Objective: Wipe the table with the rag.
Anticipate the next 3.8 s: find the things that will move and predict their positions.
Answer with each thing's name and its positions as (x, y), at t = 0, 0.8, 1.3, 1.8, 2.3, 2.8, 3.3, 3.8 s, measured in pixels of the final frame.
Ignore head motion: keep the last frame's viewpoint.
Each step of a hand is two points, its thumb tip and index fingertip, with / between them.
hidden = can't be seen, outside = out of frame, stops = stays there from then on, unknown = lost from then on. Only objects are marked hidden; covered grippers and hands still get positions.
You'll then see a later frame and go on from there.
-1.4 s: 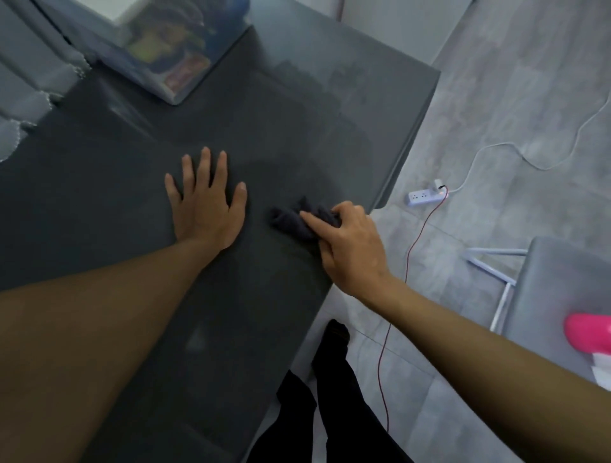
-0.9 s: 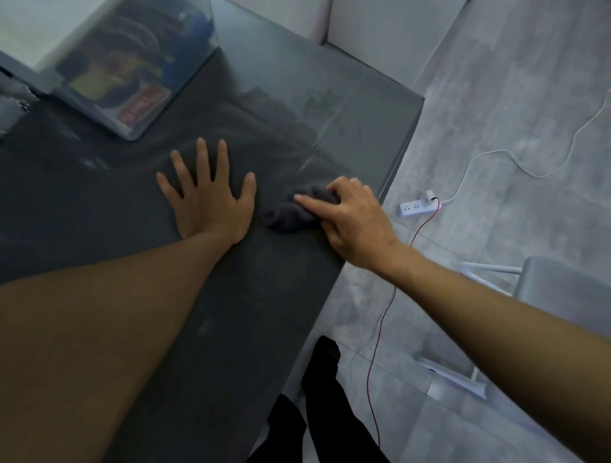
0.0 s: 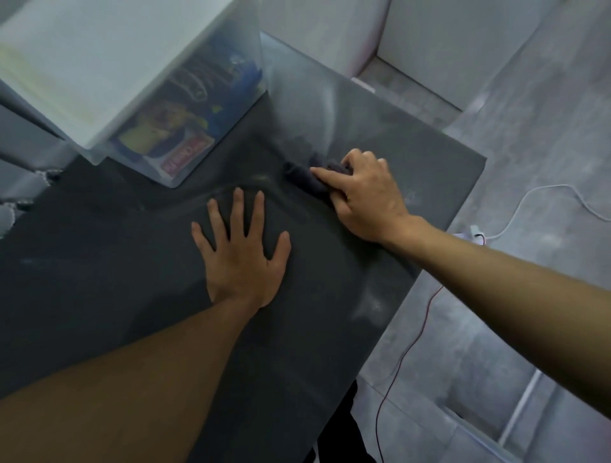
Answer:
dark gray rag: (318, 178) (275, 124) (280, 98) (323, 72) (291, 140) (345, 235) (332, 274) (394, 177)
left hand: (284, 232)/(256, 194) (283, 233)/(254, 194) (282, 234)/(254, 198) (282, 234)/(254, 197) (280, 231)/(251, 192) (280, 232)/(254, 194) (276, 272)/(258, 230) (284, 277)/(259, 231)
right hand: (334, 188)/(317, 168) (286, 131)/(270, 116) (288, 111)/(275, 96) (340, 82)/(332, 59) (306, 150)/(287, 131) (365, 247)/(345, 222) (350, 292)/(333, 261) (408, 197)/(415, 162)

